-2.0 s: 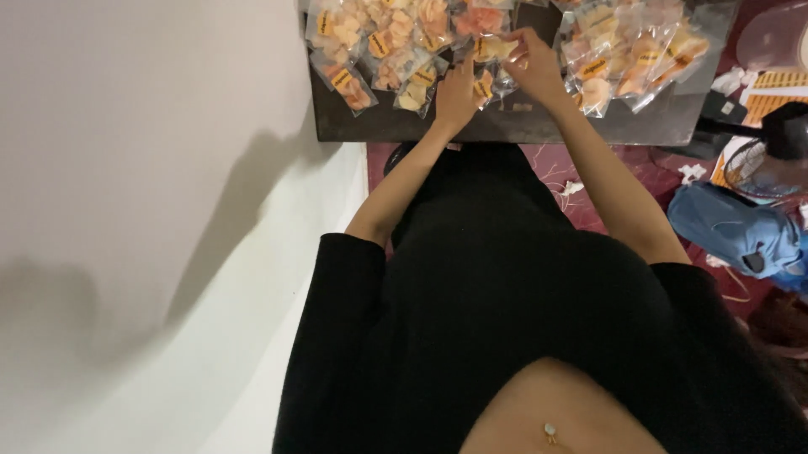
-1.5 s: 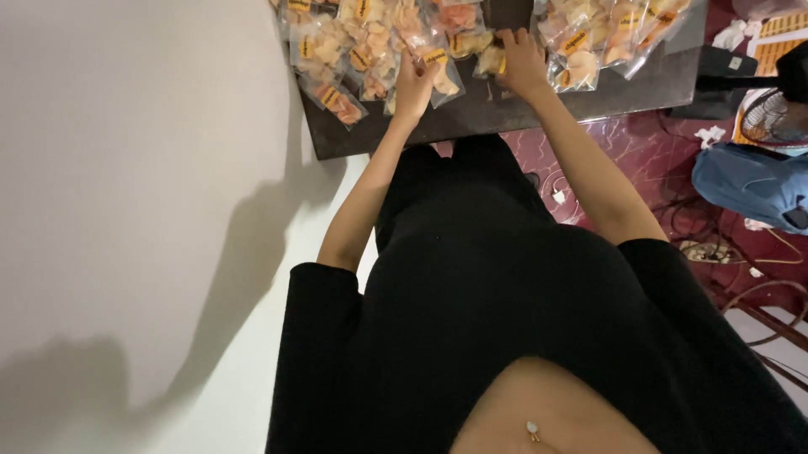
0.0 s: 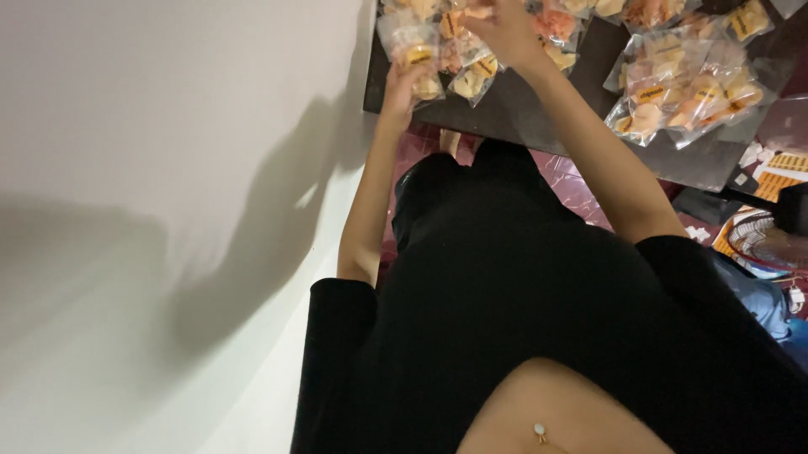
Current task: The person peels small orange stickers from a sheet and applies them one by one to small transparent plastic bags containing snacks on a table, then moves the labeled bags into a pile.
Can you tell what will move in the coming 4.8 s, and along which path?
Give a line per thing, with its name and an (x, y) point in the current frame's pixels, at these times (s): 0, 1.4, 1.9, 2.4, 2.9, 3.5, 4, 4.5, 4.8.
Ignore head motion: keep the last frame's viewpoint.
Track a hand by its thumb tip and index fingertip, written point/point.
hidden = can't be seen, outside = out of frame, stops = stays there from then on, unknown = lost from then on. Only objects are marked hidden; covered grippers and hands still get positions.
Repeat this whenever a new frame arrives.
clear snack bag with orange label: (415, 53) (422, 33) (434, 40) (428, 19) hidden hidden hidden hidden hidden
clear bag of pale yellow snacks: (473, 78) (476, 80) (498, 61) (464, 53) (449, 37) (422, 62) outside (434, 4) (428, 4)
left hand: (432, 68)/(420, 52) (436, 40)/(426, 28) (447, 46)/(425, 21) (454, 64)/(454, 29) (471, 52)/(438, 25) (446, 51)/(416, 46) outside (450, 1)/outside outside
right hand: (461, 13)/outside (475, 80)/(505, 22) (495, 60)/(500, 33) (463, 41)/(484, 23) (467, 3)/outside (459, 10)/outside outside outside outside

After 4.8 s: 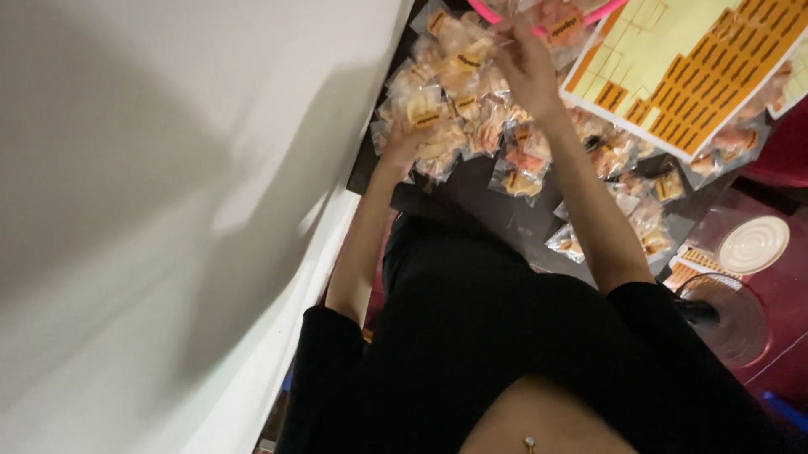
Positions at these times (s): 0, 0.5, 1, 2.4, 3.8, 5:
clear bag of pale yellow snacks: (424, 115) (425, 131) hidden hidden hidden hidden
clear bag of pale yellow snacks: (465, 61) (452, 128) (404, 158) (388, 173) hidden hidden
clear bag of pink-orange snacks: hidden hidden hidden (417, 176) (390, 176) (397, 157)
left hand: (436, 128)/(403, 104) (441, 141)/(412, 117) (428, 158)/(407, 142) (397, 196)/(414, 181) (384, 174)/(382, 161) (398, 152)/(366, 140)
right hand: (495, 45)/(492, 36) (469, 105)/(456, 98) (415, 153)/(405, 151) (418, 186)/(426, 176) (400, 165)/(397, 168) (428, 127)/(402, 101)

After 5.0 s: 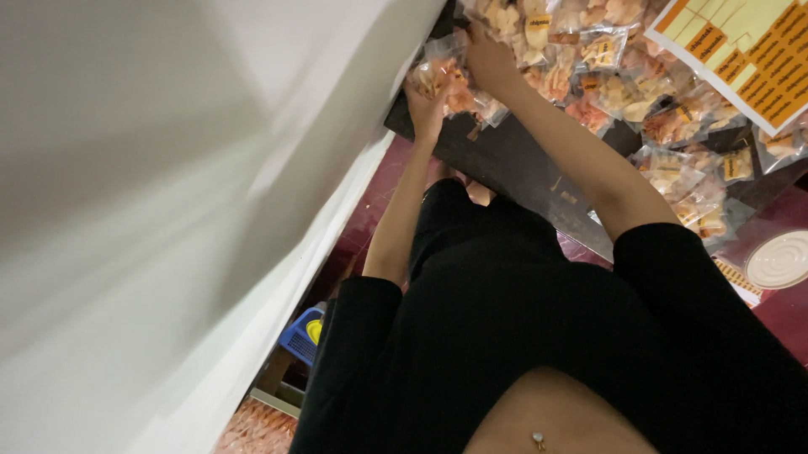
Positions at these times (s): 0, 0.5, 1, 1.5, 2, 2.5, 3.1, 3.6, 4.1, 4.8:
clear bag of pink-orange snacks: (444, 84) (446, 87) (448, 86) (435, 90) (427, 84) (445, 89) (450, 85) hidden hidden hidden
clear bag of pale yellow snacks: hidden (469, 33) (458, 39) (444, 64) (452, 58) (464, 49) (469, 36) (467, 55) (446, 61) (455, 37)
left hand: (448, 75)/(411, 63) (439, 76)/(421, 86) (441, 81)/(406, 92) (425, 86)/(406, 94) (439, 74)/(407, 86) (438, 81)/(400, 91) (426, 93)/(399, 100) (456, 83)/(447, 69) (452, 72)/(428, 71) (468, 73)/(464, 39)
right hand: (479, 61)/(456, 26) (489, 26)/(500, 34) (481, 33)/(464, 29) (455, 53)/(459, 68) (463, 49)/(453, 51) (478, 43)/(485, 32) (484, 28)/(479, 40) (482, 51)/(485, 68) (459, 77)/(462, 54) (485, 53)/(473, 39)

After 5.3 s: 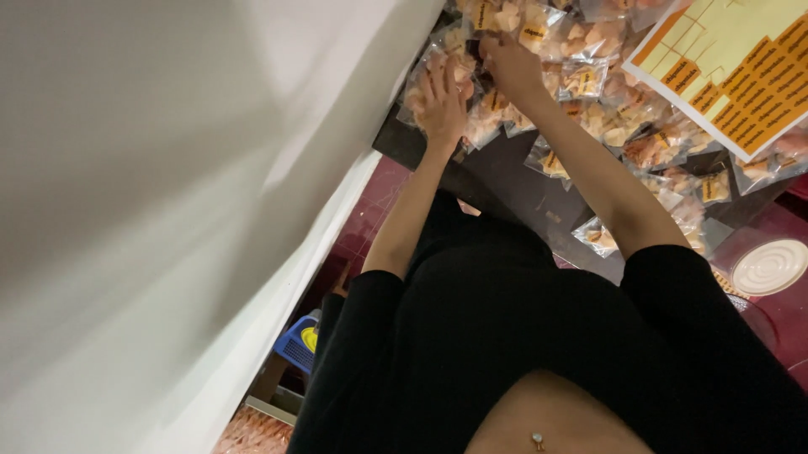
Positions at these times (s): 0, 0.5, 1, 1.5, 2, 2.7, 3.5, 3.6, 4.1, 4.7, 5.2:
clear snack bag with orange label: hidden hidden hidden hidden (501, 62) (525, 52) (417, 93) (414, 85) (430, 87) (439, 87) hidden
clear bag of peach snacks: hidden hidden hidden hidden hidden hidden hidden hidden (481, 117) (491, 113) (432, 108)
left hand: (462, 89)/(450, 57) (451, 92)/(442, 62) (447, 98)/(443, 73) (457, 96)/(439, 68) (475, 100)/(485, 82) (522, 60)/(508, 37) (435, 124)/(420, 99) (435, 116)/(429, 93) (439, 114)/(432, 91) (485, 134)/(471, 98) (445, 122)/(413, 95)
right hand: (490, 57)/(486, 53) (465, 54)/(463, 38) (454, 50)/(459, 52) (445, 44)/(436, 40) (514, 58)/(504, 39) (536, 63)/(548, 44) (426, 84)/(430, 82) (428, 88)/(431, 87) (489, 124)/(486, 81) (491, 124)/(499, 95) (499, 138)/(478, 110)

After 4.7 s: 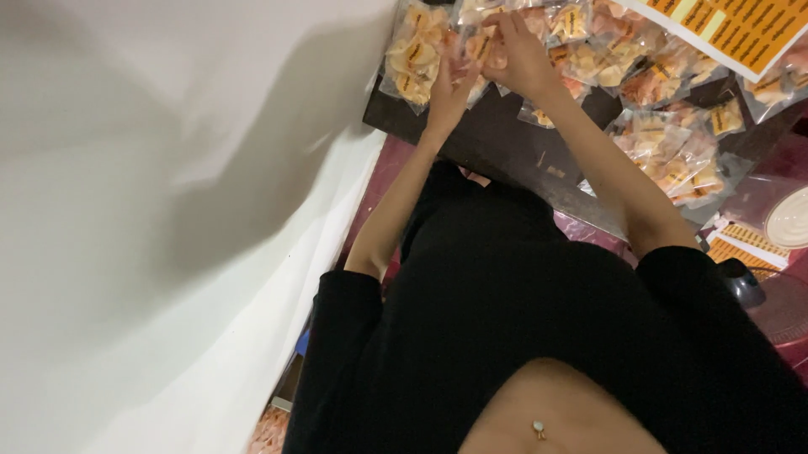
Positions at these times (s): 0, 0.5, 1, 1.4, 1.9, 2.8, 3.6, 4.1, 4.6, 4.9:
clear bag of peach snacks: (478, 48) (418, 51) (418, 63) (413, 67) (412, 81) hidden hidden hidden hidden hidden
clear snack bag with orange label: hidden hidden hidden hidden hidden (523, 40) (546, 44) (520, 42) (499, 37) (488, 32)
left hand: (474, 68)/(456, 38) (433, 63)/(397, 41) (432, 73)/(398, 52) (432, 83)/(395, 61) (429, 87)/(394, 71) (468, 86)/(431, 68) (477, 84)/(467, 65) (489, 48)/(492, 49) (462, 41)/(468, 48) (453, 62)/(452, 49)
right hand: (481, 62)/(484, 26) (493, 84)/(468, 56) (485, 58)/(491, 43) (467, 90)/(465, 80) (471, 101)/(465, 88) (504, 51)/(503, 30) (531, 52)/(554, 3) (499, 54)/(494, 53) (485, 57)/(492, 52) (487, 41)/(498, 34)

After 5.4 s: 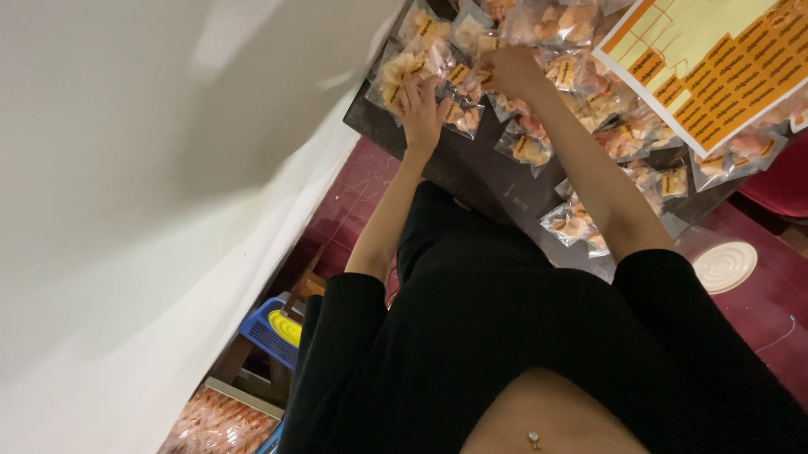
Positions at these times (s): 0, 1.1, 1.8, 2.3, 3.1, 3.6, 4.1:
clear snack bag with orange label: (480, 76) (482, 84) (454, 111) (433, 107) hidden hidden hidden
clear bag of pale yellow snacks: (476, 35) (476, 35) (476, 35) (476, 35) (480, 42) (472, 36) (443, 73)
left hand: (451, 93)/(437, 82) (460, 112)/(437, 90) (428, 127)/(421, 119) (416, 122)/(406, 111) (475, 76)/(476, 67) (432, 47)/(439, 42) (418, 68)/(423, 64)
right hand: (480, 88)/(484, 72) (484, 90)/(489, 66) (446, 108)/(453, 93) (428, 103)/(433, 96) (505, 60)/(501, 38) (495, 47)/(501, 39) (456, 71)/(454, 68)

